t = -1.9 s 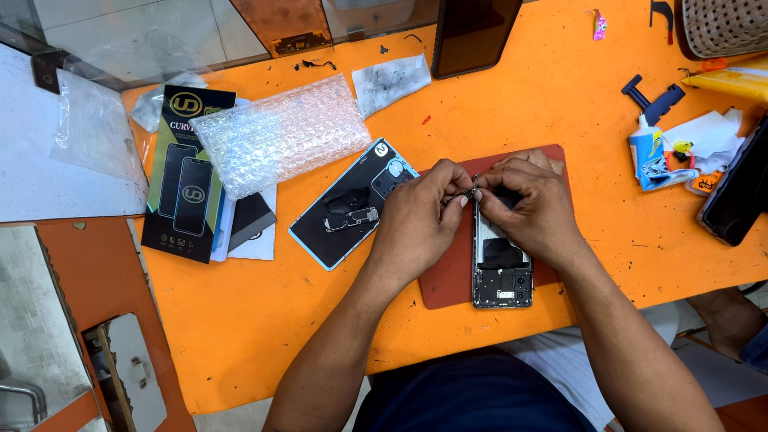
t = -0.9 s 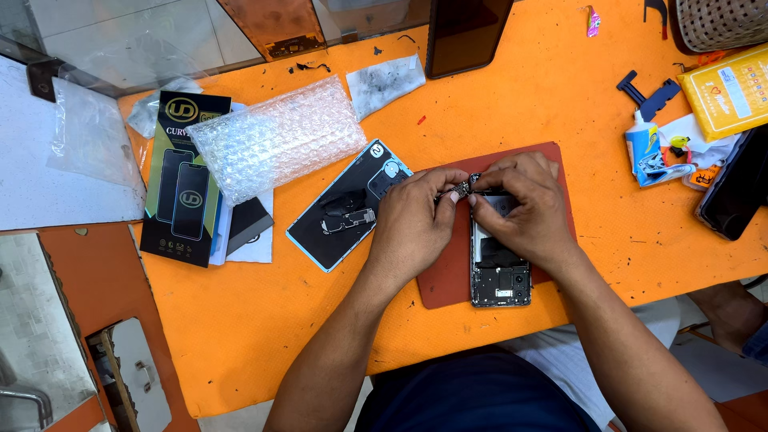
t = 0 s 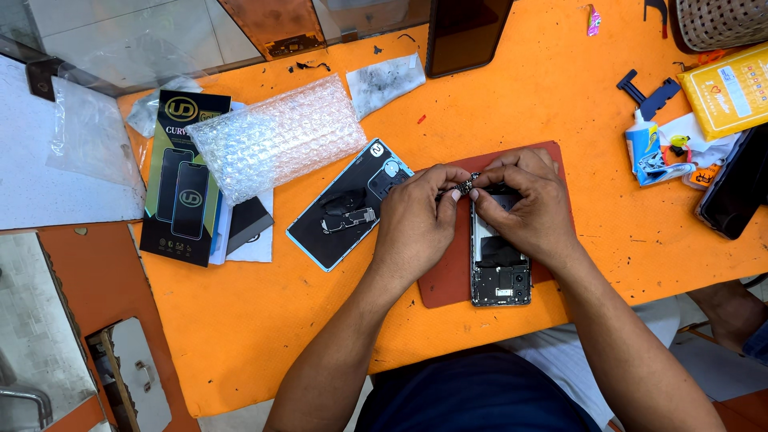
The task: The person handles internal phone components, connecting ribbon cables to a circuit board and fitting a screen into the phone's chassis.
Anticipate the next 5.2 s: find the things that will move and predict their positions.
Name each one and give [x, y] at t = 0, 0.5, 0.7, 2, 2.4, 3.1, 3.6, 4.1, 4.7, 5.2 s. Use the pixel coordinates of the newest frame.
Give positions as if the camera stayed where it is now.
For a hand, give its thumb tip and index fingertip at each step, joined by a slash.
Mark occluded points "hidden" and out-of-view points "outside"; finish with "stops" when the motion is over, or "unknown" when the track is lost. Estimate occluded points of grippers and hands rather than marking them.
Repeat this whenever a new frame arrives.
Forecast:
small circuit board: [466, 185] [466, 186] [467, 186] [468, 189] [470, 195] [481, 183] [486, 183] stops
left hand: [456, 191]/[462, 181] [457, 191]/[462, 180] [457, 192]/[462, 181] [454, 194]/[463, 183] [456, 197]/[468, 184] [457, 194]/[463, 180] [458, 194]/[467, 182] [460, 197]/[465, 183] [466, 188]/[464, 183] [472, 190]/[466, 182]
right hand: [476, 197]/[479, 186] [476, 198]/[480, 186] [477, 198]/[480, 186] [476, 200]/[480, 189] [466, 237]/[477, 202] [507, 192]/[501, 178] [501, 183]/[497, 169] [513, 178]/[504, 166] [518, 188]/[506, 171] [518, 192]/[504, 174]

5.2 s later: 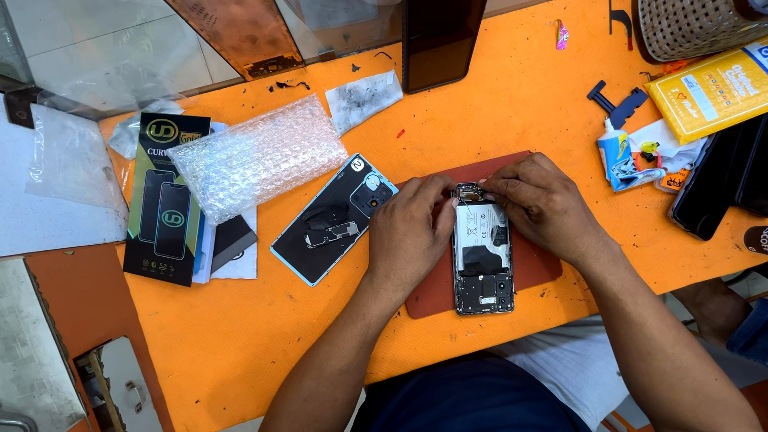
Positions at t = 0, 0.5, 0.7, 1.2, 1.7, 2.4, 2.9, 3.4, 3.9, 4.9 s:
left hand: [453, 201]/[447, 194] [453, 202]/[450, 193] [452, 203]/[450, 193] [454, 202]/[452, 193] [454, 202]/[454, 192] [454, 200]/[450, 194] [456, 200]/[454, 193] [455, 222]/[465, 207] [458, 219]/[458, 209] [447, 218]/[456, 194]
right hand: [499, 202]/[484, 185] [500, 200]/[491, 189] [499, 204]/[488, 189] [495, 204]/[488, 188] [496, 202]/[488, 190] [494, 200]/[488, 186] [488, 195]/[491, 182] [487, 197]/[492, 184] [485, 211]/[468, 195] [488, 203]/[475, 187]

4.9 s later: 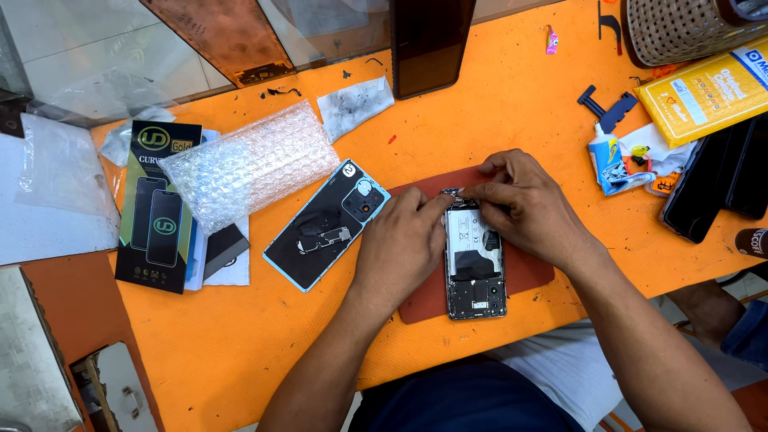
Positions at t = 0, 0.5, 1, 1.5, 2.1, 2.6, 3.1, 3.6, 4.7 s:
right hand: [481, 207]/[468, 192] [497, 215]/[488, 201] [493, 215]/[481, 196] [490, 219]/[480, 197] [493, 218]/[482, 198] [492, 224]/[478, 199] [477, 238]/[462, 211] [474, 232]/[462, 204] [474, 227]/[466, 200]

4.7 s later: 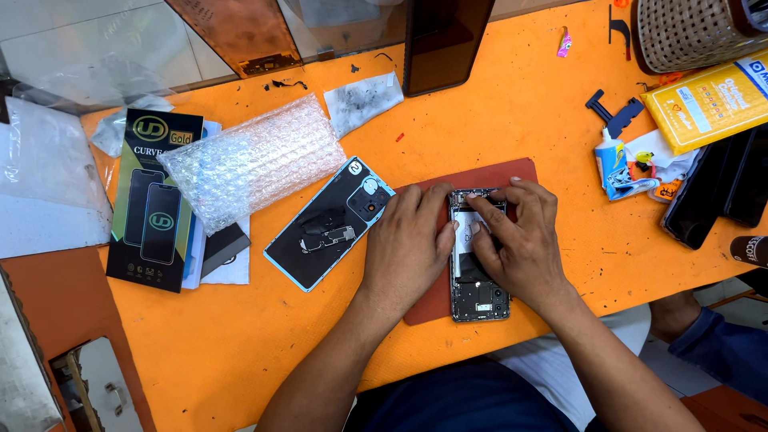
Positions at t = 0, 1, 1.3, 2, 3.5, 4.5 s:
opened phone chassis: [479, 254] [479, 254] [479, 254] [481, 257] [475, 232] [477, 226]
left hand: [455, 227]/[446, 188] [453, 227]/[438, 193] [453, 230]/[438, 195] [458, 240]/[433, 230] [484, 261]/[494, 242] [482, 258]/[492, 237]
right hand: [479, 228]/[471, 200] [476, 229]/[467, 197] [472, 231]/[468, 199] [498, 240]/[522, 199] [540, 295]/[512, 286] [534, 268]/[534, 243]

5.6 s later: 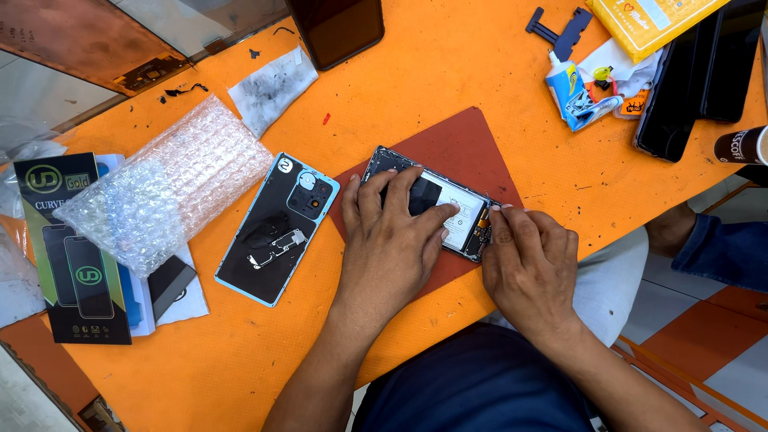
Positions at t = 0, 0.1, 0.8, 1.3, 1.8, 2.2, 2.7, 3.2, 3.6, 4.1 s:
opened phone chassis: [430, 204] [430, 202] [430, 208] [437, 207] [443, 221] [443, 221] [366, 228] [369, 229] [376, 227] [382, 226]
left hand: [445, 235]/[450, 212] [443, 235]/[450, 211] [443, 240]/[448, 217] [446, 249]/[423, 193] [451, 258]/[417, 171] [451, 252]/[431, 179] [378, 252]/[406, 160] [383, 262]/[414, 165] [336, 214]/[417, 169] [321, 202]/[419, 172]
right hand: [496, 240]/[498, 207] [497, 238]/[496, 206] [501, 239]/[502, 208] [458, 243]/[469, 178] [466, 230]/[466, 216] [485, 231]/[466, 232] [491, 261]/[482, 254] [473, 260]/[466, 249] [467, 272]/[461, 261] [471, 274]/[462, 264]

